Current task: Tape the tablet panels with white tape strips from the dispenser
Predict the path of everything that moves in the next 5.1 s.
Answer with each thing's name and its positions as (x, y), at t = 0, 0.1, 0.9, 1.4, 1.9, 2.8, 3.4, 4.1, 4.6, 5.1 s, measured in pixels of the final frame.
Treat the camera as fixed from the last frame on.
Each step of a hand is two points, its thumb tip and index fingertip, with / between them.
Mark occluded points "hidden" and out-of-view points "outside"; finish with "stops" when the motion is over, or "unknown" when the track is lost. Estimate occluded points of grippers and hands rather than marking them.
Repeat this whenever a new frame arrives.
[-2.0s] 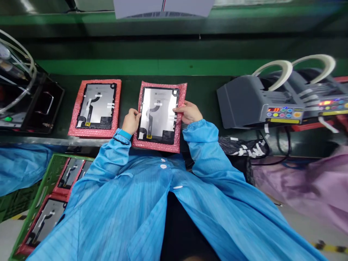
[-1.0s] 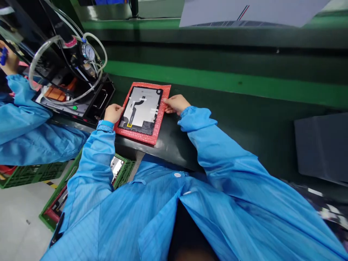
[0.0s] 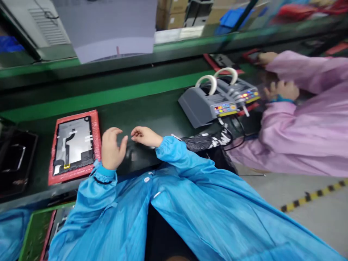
tablet panel on red bubble wrap: (223, 62) (223, 62) (223, 62) (223, 62) (223, 62) (220, 52) (174, 70) (146, 120) (146, 132) (146, 132)
white tape strip: hidden hidden (232, 117) (243, 114) (301, 106) (306, 101) (261, 107) (213, 143) (145, 122) (141, 121)
left hand: (124, 137)/(122, 134) (141, 137)/(140, 134) (149, 116)/(150, 118) (152, 116)/(151, 118) (177, 81)/(177, 80) (202, 71)/(199, 68) (160, 90)/(160, 85) (154, 169)/(153, 153) (132, 124)/(134, 124) (138, 125)/(140, 124)
right hand: (131, 139)/(132, 136) (150, 134)/(154, 133) (221, 119)/(223, 124) (221, 126)/(229, 126) (267, 126)/(278, 132) (280, 122)/(290, 126) (234, 130)/(250, 130) (200, 143)/(203, 136) (148, 121)/(149, 123) (144, 122)/(144, 124)

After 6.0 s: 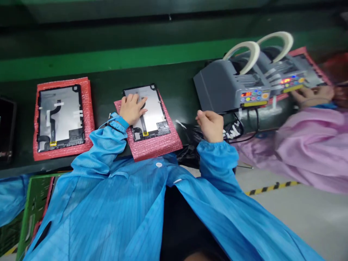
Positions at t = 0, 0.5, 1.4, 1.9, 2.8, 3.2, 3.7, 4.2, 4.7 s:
white tape strip: hidden (249, 112) (230, 100) (181, 93) (169, 98) (169, 96) (161, 108) (158, 108) (157, 109)
white tape strip: hidden hidden (205, 112) (167, 110) (160, 112) stops
left hand: (145, 110)/(144, 100) (165, 121)/(169, 116) (185, 111)/(180, 109) (164, 109)/(160, 112) (158, 110)/(154, 114) (156, 110)/(152, 108) (161, 105)/(157, 107) (156, 104)/(154, 108) (157, 105)/(153, 109)
right hand: (195, 108)/(197, 119) (255, 112)/(248, 119) (208, 112)/(230, 106) (171, 107)/(184, 99) (163, 108)/(171, 102) (165, 106)/(173, 100) (163, 105)/(165, 110) (161, 107)/(162, 109) (160, 107)/(160, 110)

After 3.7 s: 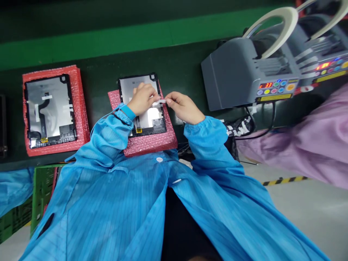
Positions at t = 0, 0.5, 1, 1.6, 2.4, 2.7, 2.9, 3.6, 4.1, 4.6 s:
tablet panel on red bubble wrap: (142, 106) (142, 106) (142, 106) (142, 106) (142, 108) (142, 103) (141, 105) (133, 113) (125, 122) (62, 109)
white tape strip: (140, 94) (140, 94) (140, 94) (140, 94) (140, 94) (141, 93) (139, 95) (131, 98) (123, 108) (54, 90)
white tape strip: (162, 101) (159, 100) (158, 101) (157, 102) (157, 102) (161, 96) (160, 98) (153, 102) (145, 114) (87, 98)
white tape strip: (157, 105) (157, 105) (157, 105) (157, 105) (160, 106) (161, 107) (159, 106) (151, 112) (144, 121) (86, 105)
left hand: (160, 97)/(156, 100) (155, 96)/(153, 100) (157, 98)/(152, 101) (155, 99)/(152, 99) (117, 111)/(118, 111) (111, 101)/(110, 105) (111, 98)/(108, 101) (119, 110)/(114, 112) (110, 121)/(105, 119) (29, 104)/(28, 101)
right hand: (161, 98)/(164, 104) (160, 99)/(162, 102) (160, 99)/(160, 102) (164, 99)/(164, 103) (152, 106)/(158, 106) (158, 99)/(161, 100) (157, 103)/(162, 99) (149, 108)/(147, 92) (135, 112)/(137, 103) (73, 89)/(76, 94)

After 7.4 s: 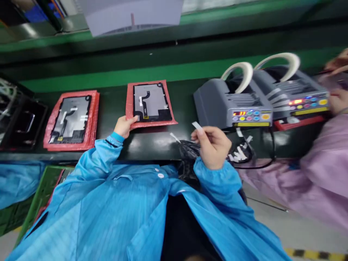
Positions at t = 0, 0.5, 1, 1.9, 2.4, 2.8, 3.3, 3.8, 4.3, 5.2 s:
tablet panel on red bubble wrap: (152, 103) (135, 123) (140, 121) stops
white tape strip: (197, 126) (143, 112) (137, 112) (138, 111) (139, 111) (139, 111) (139, 111) (139, 111) hidden hidden
white tape strip: hidden hidden hidden (239, 132) (265, 137) (275, 133) (184, 112) (173, 108) (170, 110) (159, 116)
white tape strip: hidden hidden hidden hidden hidden (244, 129) (170, 127) (161, 121) (158, 122) (156, 123)
left hand: (141, 117)/(137, 117) (121, 127)/(118, 125) (135, 119)/(138, 113) (145, 120)/(149, 113) unknown
right hand: (198, 129)/(195, 134) (148, 113)/(149, 116) (144, 111)/(143, 115) (245, 133)/(228, 140) (253, 140)/(253, 142) (245, 130)/(263, 136) (165, 126)/(180, 117) (158, 117)/(171, 112) (157, 121)/(165, 113) (155, 119)/(159, 120)

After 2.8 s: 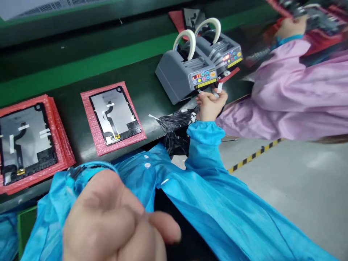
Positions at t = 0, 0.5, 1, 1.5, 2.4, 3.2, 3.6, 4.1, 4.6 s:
white tape strip: (220, 87) (154, 91) (143, 92) (139, 95) (132, 104) (130, 109) (130, 109) (131, 111) (126, 110)
white tape strip: (200, 92) (146, 111) (135, 109) (133, 112) (132, 113) (132, 113) (132, 113) (132, 113) (129, 112)
right hand: (201, 91)/(214, 92) (142, 111)/(152, 98) (132, 105)/(141, 96) (132, 110)/(136, 100) (129, 108)/(134, 108) (131, 107)/(132, 109) (131, 107)/(132, 110) (137, 111)/(132, 112) (125, 106)/(127, 108)

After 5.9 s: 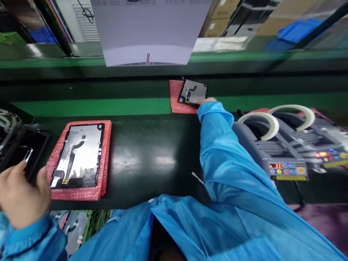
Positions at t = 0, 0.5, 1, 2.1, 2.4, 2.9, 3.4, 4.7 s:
tablet panel on red bubble wrap: hidden (179, 109) (177, 150) (162, 158) stops
white tape strip: hidden hidden hidden (279, 187) (208, 167) (158, 146) (159, 145) (161, 145)
left hand: (50, 171)/(27, 150) (142, 139)/(146, 141) (145, 164)/(141, 149) (145, 156)/(144, 154) (156, 153)/(160, 151) (156, 155)/(161, 152) (158, 156)/(161, 148) (183, 165)/(185, 159)

